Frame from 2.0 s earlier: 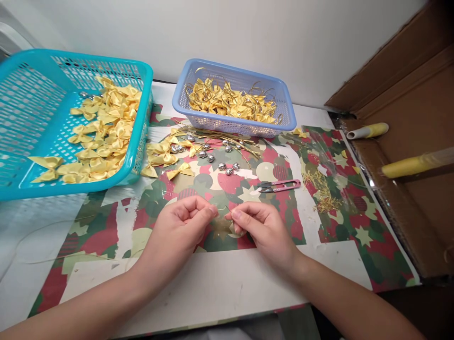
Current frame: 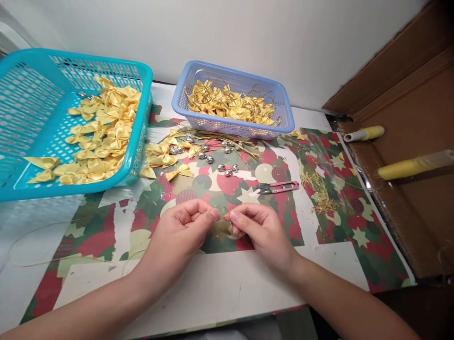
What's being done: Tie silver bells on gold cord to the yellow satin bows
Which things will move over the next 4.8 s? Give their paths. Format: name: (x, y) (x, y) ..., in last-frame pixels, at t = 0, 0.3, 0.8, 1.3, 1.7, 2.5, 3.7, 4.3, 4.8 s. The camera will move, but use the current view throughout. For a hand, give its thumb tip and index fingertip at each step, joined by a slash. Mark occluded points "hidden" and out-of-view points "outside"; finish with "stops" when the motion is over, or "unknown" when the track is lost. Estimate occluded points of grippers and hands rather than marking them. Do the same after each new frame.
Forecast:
left hand: (216, 208)/(207, 230) (218, 207)/(208, 230) (220, 207)/(212, 229) (220, 205)/(212, 226) (222, 205)/(215, 224) (224, 204)/(219, 221) (223, 204)/(216, 222) (226, 205)/(220, 223) (226, 208)/(221, 220)

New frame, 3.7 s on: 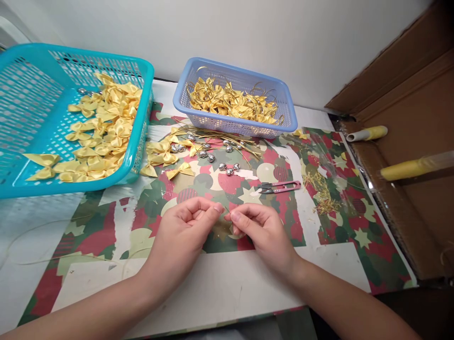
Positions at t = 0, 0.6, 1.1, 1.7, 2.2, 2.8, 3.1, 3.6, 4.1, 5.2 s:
thin gold cord: (224, 213) (225, 213) (225, 215) (224, 217) (224, 212) (185, 193) (123, 205) (173, 206) (182, 234) (187, 237)
left hand: (224, 203)/(217, 221) (228, 204)/(221, 223) (228, 207)/(222, 220) (229, 211)/(222, 224) (232, 213)/(225, 225) unknown
right hand: (231, 213)/(228, 226) (231, 214)/(231, 228) (231, 213)/(228, 228) (230, 219)/(231, 233) (225, 229)/(232, 240) (222, 231)/(224, 239) (237, 228)/(236, 236) (280, 220)/(269, 223) (288, 225)/(275, 223) (286, 227)/(277, 224)

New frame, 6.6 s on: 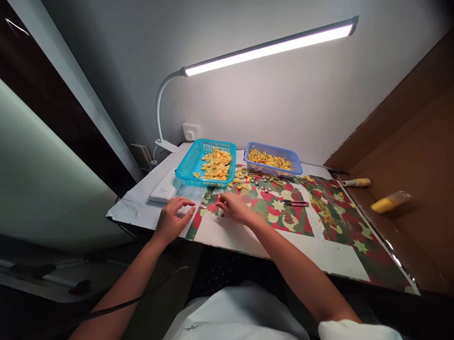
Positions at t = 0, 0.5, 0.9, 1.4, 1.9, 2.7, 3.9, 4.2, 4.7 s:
thin gold cord: (215, 205) (243, 185) (273, 178) (300, 151) (289, 173) (250, 197) (276, 200) (278, 202) (276, 206)
left hand: (195, 207)/(195, 207) (249, 188)/(251, 194) (278, 180)/(262, 191) (306, 158)/(288, 172) (259, 214)/(246, 223) (206, 201)/(204, 207) (278, 196)/(270, 205) (279, 195)/(273, 204) (281, 198)/(280, 203)
right hand: (217, 203)/(220, 208) (245, 180)/(244, 186) (287, 174)/(274, 175) (313, 140)/(305, 145) (354, 98)/(339, 112) (302, 201)/(297, 200) (282, 199)/(278, 198) (285, 200)/(283, 200) (285, 203)/(283, 208)

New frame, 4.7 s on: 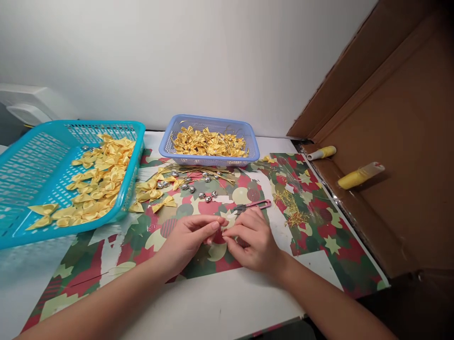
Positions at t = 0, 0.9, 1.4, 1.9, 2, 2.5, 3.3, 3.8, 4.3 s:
thin gold cord: (222, 230) (222, 237) (223, 234) (223, 231) (223, 230) (225, 230) (223, 230) (225, 234) (232, 237)
left hand: (222, 225)/(224, 227) (225, 236)/(224, 242) (225, 232)/(223, 239) (225, 231)/(223, 229) (225, 231)/(225, 231) (225, 229)/(224, 237) (225, 227)/(222, 236) (216, 224)/(220, 223) (223, 241)/(224, 244)
right hand: (230, 232)/(228, 240) (223, 236)/(226, 235) (224, 231)/(230, 239) (224, 229)/(230, 237) (224, 228)/(230, 237) (231, 225)/(235, 233) (224, 230)/(227, 237) (237, 233)/(242, 242) (238, 235)/(243, 243)

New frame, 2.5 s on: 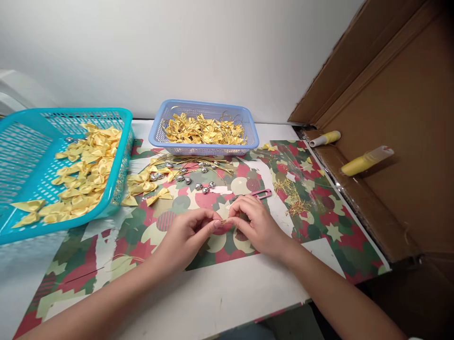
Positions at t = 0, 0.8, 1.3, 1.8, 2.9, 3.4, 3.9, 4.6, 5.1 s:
thin gold cord: (223, 222) (221, 222) (223, 225) (230, 229) (226, 227) (230, 227) (229, 228) (228, 228) (221, 227)
left hand: (223, 221)/(222, 228) (223, 218)/(220, 228) (213, 216)/(218, 215) (221, 232)/(223, 235) (225, 229)/(223, 241) (225, 229)/(221, 243) (224, 231)/(219, 246) (225, 230)/(224, 238) (212, 222)/(214, 229)
right hand: (229, 216)/(234, 224) (222, 221)/(226, 228) (236, 224)/(241, 233) (237, 226)/(242, 234) (232, 234)/(232, 230) (240, 223)/(244, 230) (238, 226)/(240, 232) (235, 227)/(237, 232) (230, 237)/(228, 223)

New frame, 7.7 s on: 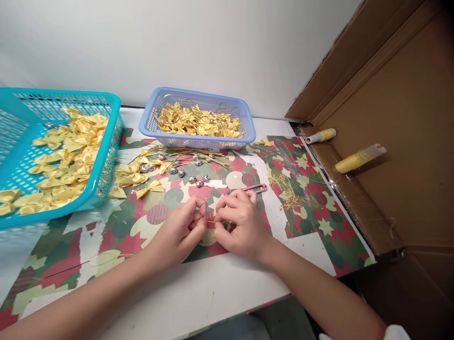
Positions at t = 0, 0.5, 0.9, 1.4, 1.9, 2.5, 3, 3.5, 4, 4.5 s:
thin gold cord: (210, 222) (216, 223) (220, 220) (226, 219) (219, 223) (215, 225) (214, 224) (211, 224) (216, 224) (219, 221)
left hand: (204, 218)/(201, 222) (204, 224)/(199, 226) (201, 220)/(198, 225) (212, 223)/(210, 237) (209, 223)/(193, 241) (207, 222)/(193, 244) (208, 219)/(197, 241) (207, 220)/(190, 239) (205, 222)/(188, 241) (214, 222)/(217, 233)
right hand: (217, 221)/(221, 231) (230, 224)/(233, 231) (242, 216)/(243, 225) (241, 214)/(244, 225) (238, 214)/(244, 226) (236, 218)/(229, 206) (221, 221)/(221, 230) (214, 225)/(217, 235) (228, 221)/(233, 231) (229, 220)/(231, 230)

